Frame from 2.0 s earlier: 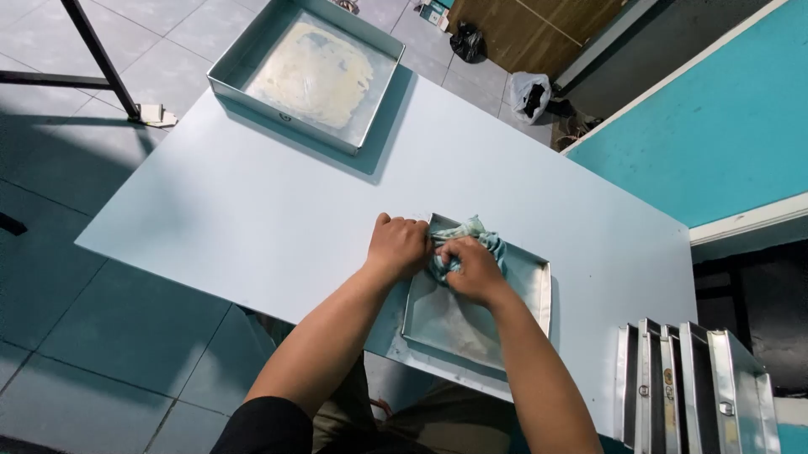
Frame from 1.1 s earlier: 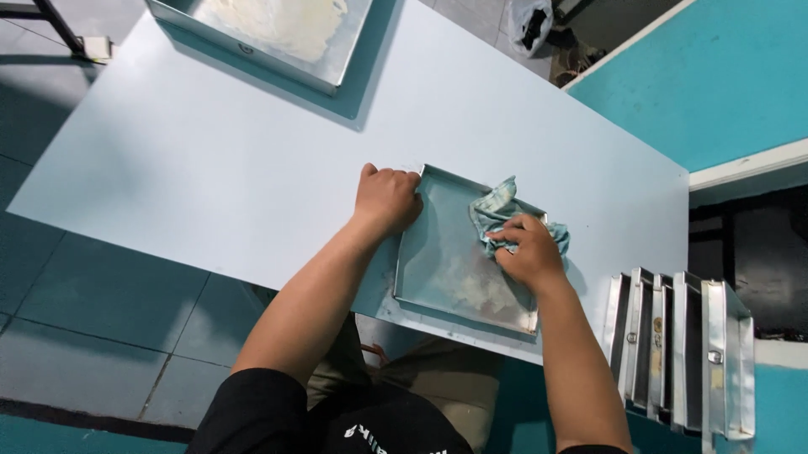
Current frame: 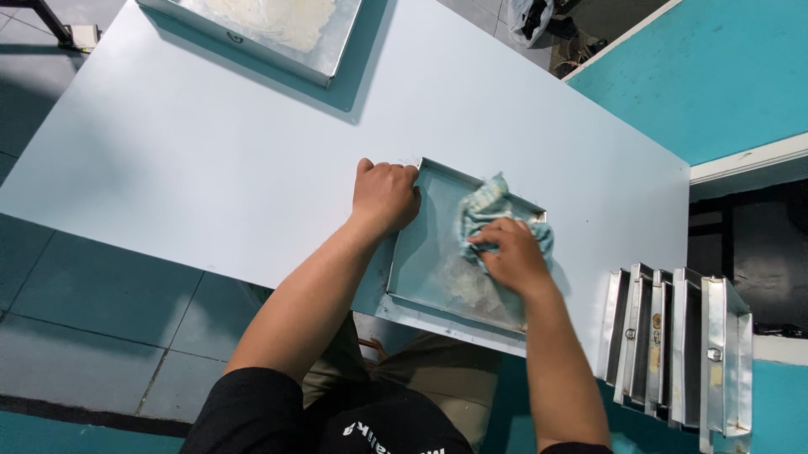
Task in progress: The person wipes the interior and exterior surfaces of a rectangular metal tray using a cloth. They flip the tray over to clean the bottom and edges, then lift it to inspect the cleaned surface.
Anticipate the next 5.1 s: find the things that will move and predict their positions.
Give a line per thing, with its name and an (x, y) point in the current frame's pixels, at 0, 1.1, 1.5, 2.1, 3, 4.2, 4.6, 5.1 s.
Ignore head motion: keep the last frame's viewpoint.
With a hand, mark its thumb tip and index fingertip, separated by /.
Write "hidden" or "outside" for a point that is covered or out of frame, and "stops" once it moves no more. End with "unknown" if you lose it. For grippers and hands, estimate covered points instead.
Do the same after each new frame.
light blue-green cloth: (497, 224) (463, 209) (534, 231) (466, 227) (464, 229) (495, 214) (451, 223) (454, 222)
right hand: (483, 254)/(474, 245) (445, 234)/(427, 215) (513, 233)/(516, 235) (458, 265)/(452, 249) (468, 271)/(460, 263) (486, 236)/(477, 227) (441, 261)/(428, 250) (444, 270)/(428, 259)

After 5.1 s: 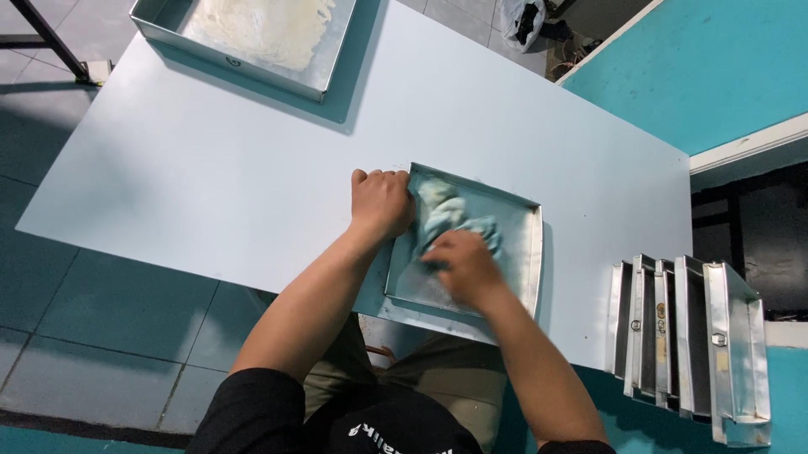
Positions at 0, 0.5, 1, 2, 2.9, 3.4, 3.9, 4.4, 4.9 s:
light blue-green cloth: (451, 222) (486, 222) (453, 234) (449, 207) (493, 254) (445, 244) (500, 258) (433, 241) (494, 249)
right hand: (444, 269)/(427, 260) (487, 250)/(476, 244) (459, 274)/(447, 266) (429, 228)/(417, 215) (497, 291)/(483, 279) (431, 285)/(417, 278) (506, 293)/(493, 290) (406, 271)/(396, 264) (472, 272)/(470, 258)

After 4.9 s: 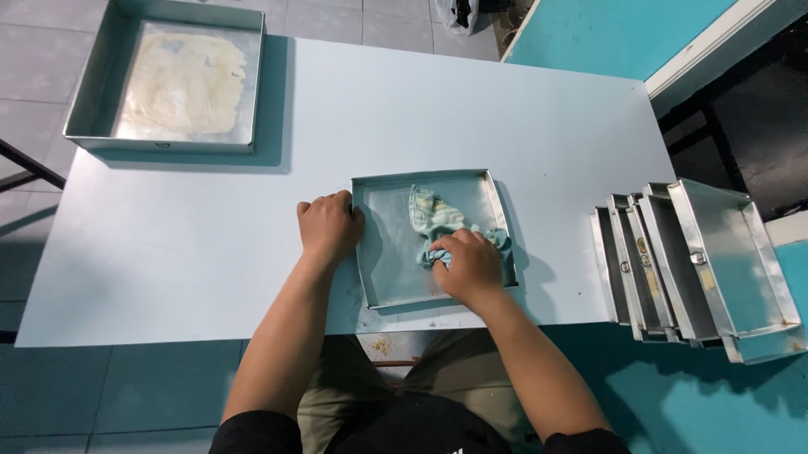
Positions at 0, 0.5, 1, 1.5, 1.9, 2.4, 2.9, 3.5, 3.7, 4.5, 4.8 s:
light blue-green cloth: (454, 236) (463, 231) (479, 228) (480, 231) (470, 230) (455, 226) (398, 247) (408, 191) (395, 207) (391, 196) (396, 246)
left hand: (355, 215)/(349, 214) (351, 205)/(338, 216) (384, 286)/(368, 283) (377, 289)/(370, 288) (381, 287)/(371, 296) (379, 290)/(365, 291) stops
right hand: (440, 264)/(435, 252) (445, 262)/(438, 250) (461, 258)/(452, 247) (459, 261)/(454, 251) (455, 262)/(458, 231) (440, 257)/(435, 237) (394, 290)/(378, 285) (378, 202)/(370, 191) (383, 242)/(368, 237) (378, 222)/(361, 214) (394, 293)/(380, 287)

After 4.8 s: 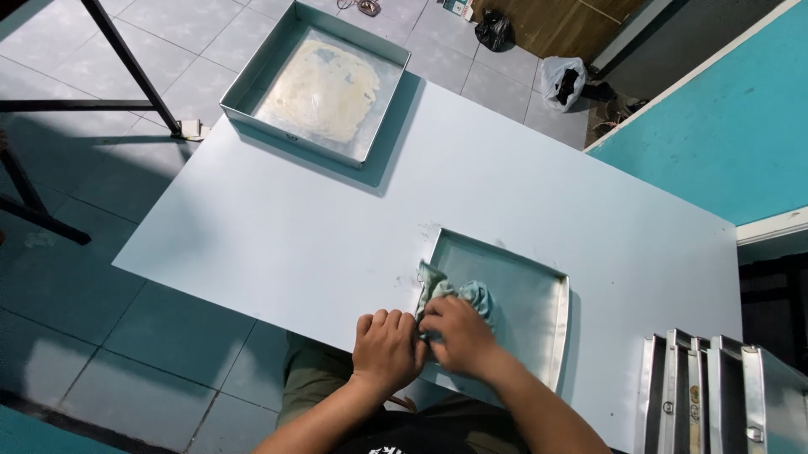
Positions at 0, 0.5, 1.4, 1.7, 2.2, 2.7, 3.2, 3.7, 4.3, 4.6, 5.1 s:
light blue-green cloth: (452, 300) (461, 267) (508, 272) (459, 284) (490, 264) (490, 264) (574, 289) (483, 285) (520, 267) (461, 308) (489, 287)
shallow metal tray: (494, 313) (490, 300) (490, 313) (489, 305) (486, 306) (487, 308) (488, 307) (486, 303) (480, 301) stops
left hand: (419, 340)/(406, 335) (416, 341)/(407, 334) (414, 339)/(406, 334) (414, 341)/(405, 338) (415, 339)/(409, 320) (448, 368)/(430, 354) (446, 367)/(428, 355) (446, 367)/(427, 353) (437, 366)/(428, 353) stops
right hand: (434, 344)/(423, 332) (436, 288)/(432, 244) (481, 273)/(479, 257) (428, 307)/(428, 288) (461, 278)/(461, 259) (460, 276)/(459, 247) (547, 286)/(540, 286) (469, 301)/(454, 286) (500, 277)/(490, 257) (444, 337)/(430, 318) (475, 306)/(461, 288)

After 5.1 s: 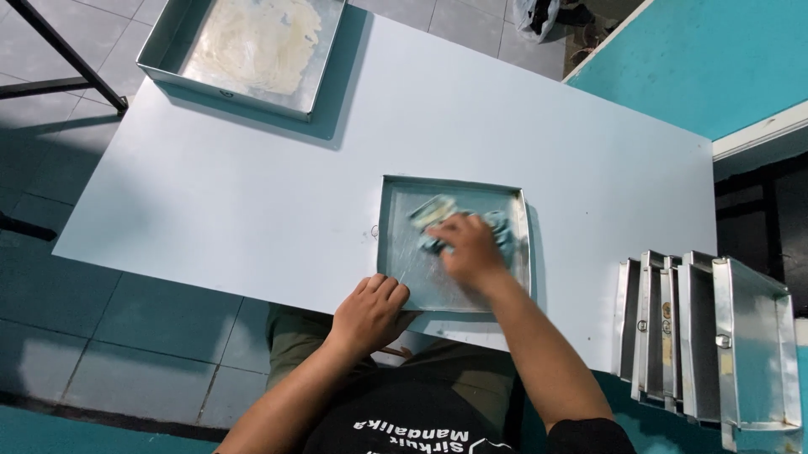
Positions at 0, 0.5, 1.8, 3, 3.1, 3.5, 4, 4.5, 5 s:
light blue-green cloth: (460, 230) (432, 263) (478, 253) (478, 226) (476, 224) (458, 252) (456, 213) (469, 257) (431, 265)
left hand: (409, 316)/(400, 301) (406, 312)/(407, 279) (412, 317)/(396, 307) stops
right hand: (447, 250)/(431, 234) (424, 309)/(414, 306) (468, 272)/(462, 268) (485, 210)/(498, 207) (482, 209)/(498, 207) (455, 304)/(468, 269) (484, 238)/(483, 207) (481, 303)/(500, 278) (435, 306)/(442, 271)

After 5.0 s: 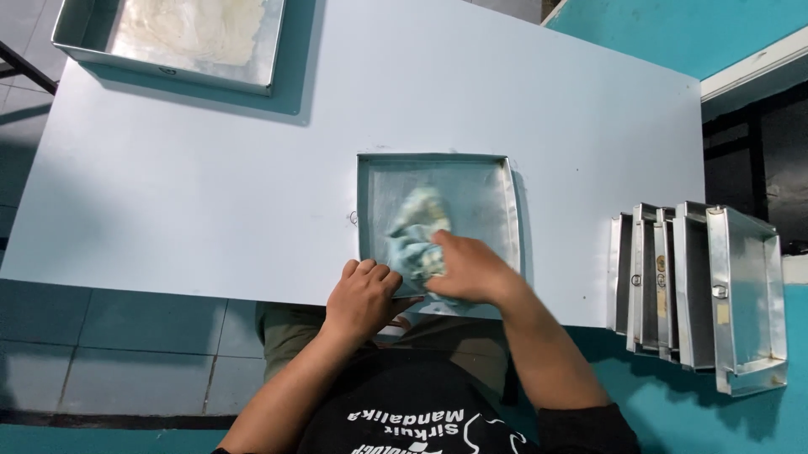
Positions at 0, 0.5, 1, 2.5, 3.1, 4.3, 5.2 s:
light blue-green cloth: (422, 245) (455, 230) (394, 247) (398, 189) (475, 189) (489, 221) (417, 232)
left hand: (410, 300)/(391, 290) (411, 299)/(389, 290) (402, 294)/(388, 273) (410, 298)/(394, 274) (414, 291)/(391, 285) stops
right hand: (430, 288)/(434, 249) (487, 263)/(496, 229) (419, 299)/(394, 268) (405, 203)/(384, 169) (481, 191)/(484, 177) (493, 232)/(496, 206) (441, 272)/(414, 237)

